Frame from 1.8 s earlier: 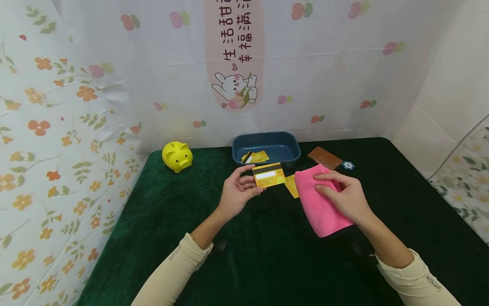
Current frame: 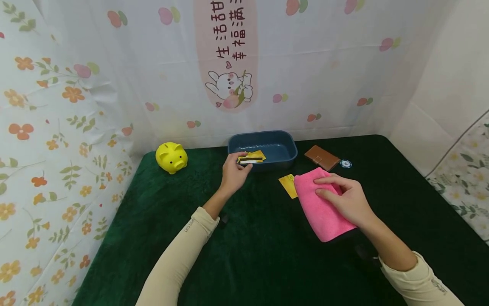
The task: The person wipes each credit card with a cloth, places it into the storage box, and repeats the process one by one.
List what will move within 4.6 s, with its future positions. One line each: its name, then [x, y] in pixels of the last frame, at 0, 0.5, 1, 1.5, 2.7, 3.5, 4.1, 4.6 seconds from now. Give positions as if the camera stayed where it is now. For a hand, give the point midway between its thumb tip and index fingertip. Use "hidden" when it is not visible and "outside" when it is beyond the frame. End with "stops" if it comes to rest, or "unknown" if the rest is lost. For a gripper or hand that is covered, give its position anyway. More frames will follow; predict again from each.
pink cloth: [323, 205] [329, 206] [331, 207] stops
left hand: [253, 159] [278, 175] [290, 181] [295, 181] [291, 188] [290, 181] [282, 177] [280, 182]
right hand: [321, 185] [326, 187] [329, 187] stops

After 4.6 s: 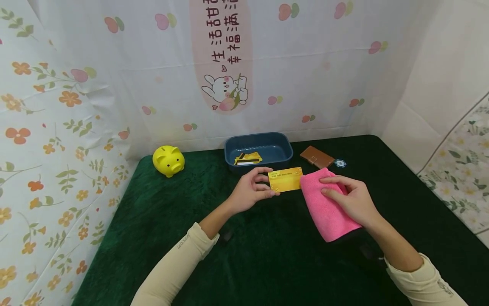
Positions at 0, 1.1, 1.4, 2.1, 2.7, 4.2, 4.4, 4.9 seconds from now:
yellow credit card: [286, 179] [284, 183] [283, 184] [276, 186] [274, 185] [281, 174] [278, 173] [276, 170]
pink cloth: [329, 205] [317, 197] [312, 197] [303, 199] [302, 201] [320, 198] [320, 195] [324, 189]
left hand: [277, 182] [277, 184] [277, 186] [278, 185] [279, 183] [271, 176] [268, 175] [264, 174]
right hand: [326, 185] [315, 178] [309, 179] [299, 181] [298, 184] [316, 179] [317, 177] [322, 170]

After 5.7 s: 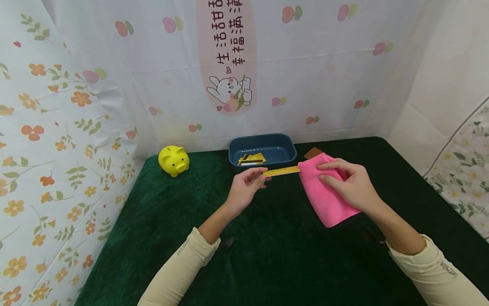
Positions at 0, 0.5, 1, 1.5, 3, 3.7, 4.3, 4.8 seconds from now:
yellow credit card: [281, 171] [277, 170] [275, 169] [274, 168] [277, 171] [279, 173] [273, 175] [271, 177]
pink cloth: [327, 190] [324, 188] [322, 188] [321, 188] [319, 185] [311, 185] [302, 186] [299, 188]
left hand: [270, 174] [266, 174] [264, 171] [262, 167] [269, 172] [273, 173] stops
right hand: [323, 171] [320, 170] [319, 170] [317, 170] [316, 166] [307, 167] [297, 169] [293, 171]

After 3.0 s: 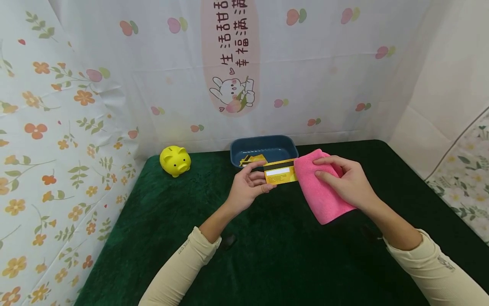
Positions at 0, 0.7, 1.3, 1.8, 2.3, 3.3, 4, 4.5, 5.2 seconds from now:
yellow credit card: [280, 173] [282, 175] [276, 177] [274, 179] [276, 164] [276, 168] [276, 175] [267, 166] [256, 155]
pink cloth: [322, 187] [315, 187] [306, 188] [303, 190] [302, 194] [313, 192] [314, 187] [319, 183] [329, 189]
left hand: [272, 174] [276, 175] [277, 175] [278, 174] [275, 173] [268, 171] [267, 176] [258, 169] [249, 154]
right hand: [320, 169] [311, 169] [301, 171] [297, 173] [294, 177] [307, 174] [310, 168] [315, 165] [326, 171]

